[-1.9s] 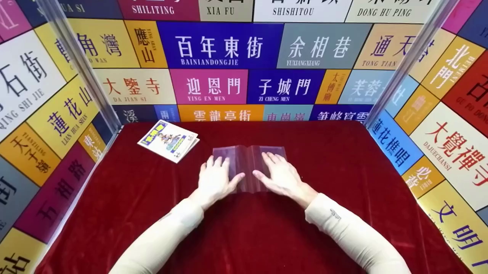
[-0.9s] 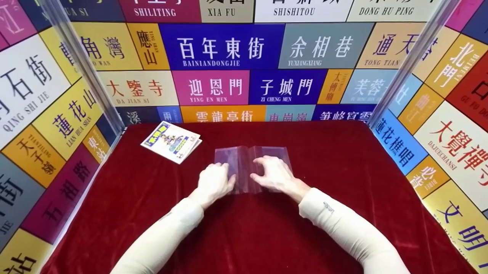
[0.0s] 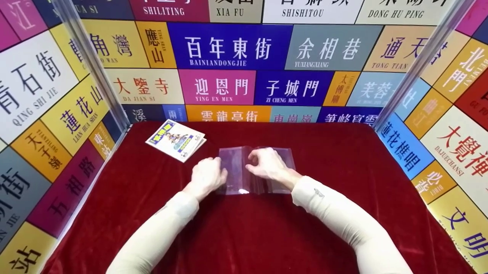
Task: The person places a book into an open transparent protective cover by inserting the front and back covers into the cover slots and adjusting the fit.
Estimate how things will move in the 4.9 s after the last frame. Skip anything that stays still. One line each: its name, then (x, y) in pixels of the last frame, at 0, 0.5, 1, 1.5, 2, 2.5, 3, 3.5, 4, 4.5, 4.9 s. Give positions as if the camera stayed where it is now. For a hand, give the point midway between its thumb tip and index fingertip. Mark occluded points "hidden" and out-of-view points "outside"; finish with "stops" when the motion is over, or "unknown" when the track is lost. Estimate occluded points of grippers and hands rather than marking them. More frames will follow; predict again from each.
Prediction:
left hand: (226, 166) (216, 160) (204, 155) (199, 149) (191, 148) (183, 146) (181, 146) (182, 138) (179, 141) (183, 146) (182, 147)
right hand: (253, 159) (243, 155) (236, 150) (231, 144) (227, 142) (221, 140) (219, 135) (217, 135) (213, 134) (213, 137) (211, 139)

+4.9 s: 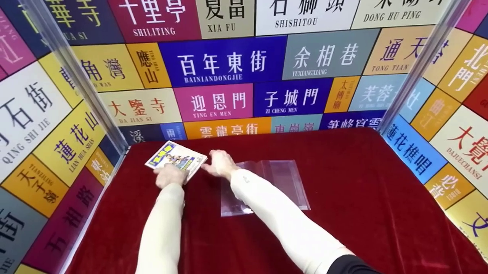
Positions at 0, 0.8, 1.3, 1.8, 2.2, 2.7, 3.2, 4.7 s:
small illustrated paperback book: (176, 159) (176, 161) (176, 161) (176, 160) (176, 160) (175, 157) (175, 156) (189, 154)
left hand: (183, 167) (181, 167) (180, 161) (177, 157) (173, 154) (176, 155) (178, 160) (185, 161)
right hand: (211, 157) (202, 166) (204, 165) (204, 169) (205, 171) (204, 170) (203, 168) (214, 158)

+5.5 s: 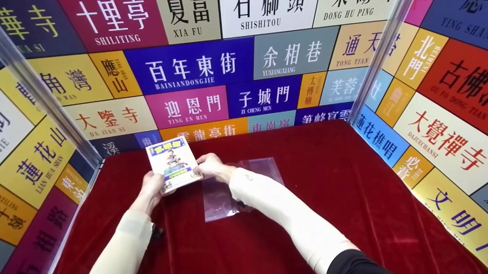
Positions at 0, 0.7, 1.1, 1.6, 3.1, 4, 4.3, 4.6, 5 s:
small illustrated paperback book: (174, 164) (186, 168) (190, 170) (196, 171) (224, 171) (237, 172) (241, 174) (244, 175) (248, 177)
left hand: (170, 170) (180, 174) (184, 175) (188, 177) (216, 177) (229, 177) (233, 180) (236, 181) (235, 183)
right hand: (199, 165) (207, 161) (212, 162) (216, 166) (244, 165) (258, 168) (261, 170) (264, 170) (268, 172)

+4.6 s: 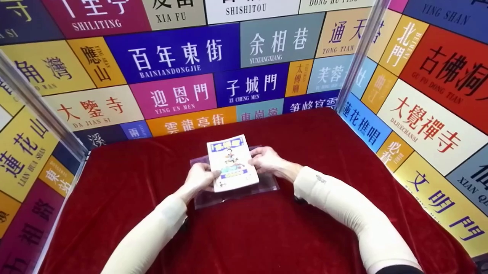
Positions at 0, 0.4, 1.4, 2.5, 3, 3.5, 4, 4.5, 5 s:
small illustrated paperback book: (233, 163) (236, 165) (245, 168) (249, 169) stops
left hand: (224, 169) (224, 171) (231, 174) (236, 177) (238, 177) (240, 178) (240, 179) (259, 183) (258, 182)
right hand: (252, 157) (256, 159) (265, 162) (269, 164) (270, 163) (272, 163) (273, 162) (270, 160) (269, 159)

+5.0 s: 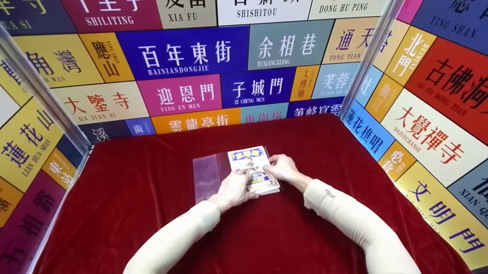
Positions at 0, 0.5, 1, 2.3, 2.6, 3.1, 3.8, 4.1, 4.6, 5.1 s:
transparent plastic book cover: (214, 172) (214, 172) (214, 172) (214, 172) (214, 172) (214, 172) (214, 172) (214, 172) (227, 181) (223, 181)
left hand: (260, 184) (258, 186) (258, 186) (257, 179) (254, 181) (242, 177) (224, 171) (220, 171) (221, 170) (215, 164)
right hand: (272, 162) (271, 161) (265, 154) (249, 146) (246, 149) (242, 151) (240, 154) (239, 155) (238, 155) (236, 158)

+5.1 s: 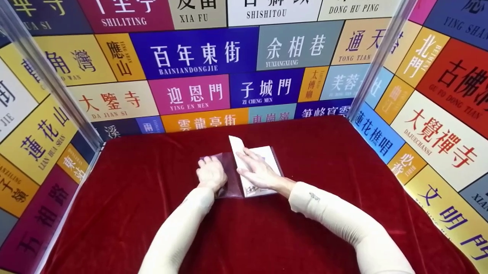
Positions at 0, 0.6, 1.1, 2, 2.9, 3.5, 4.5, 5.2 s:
transparent plastic book cover: (232, 175) (230, 181) (229, 184) (227, 186) (224, 188) (223, 191) (221, 193) (219, 195)
right hand: (243, 157) (240, 157) (238, 161) (235, 167) (232, 170) (232, 171) (229, 169) (239, 169)

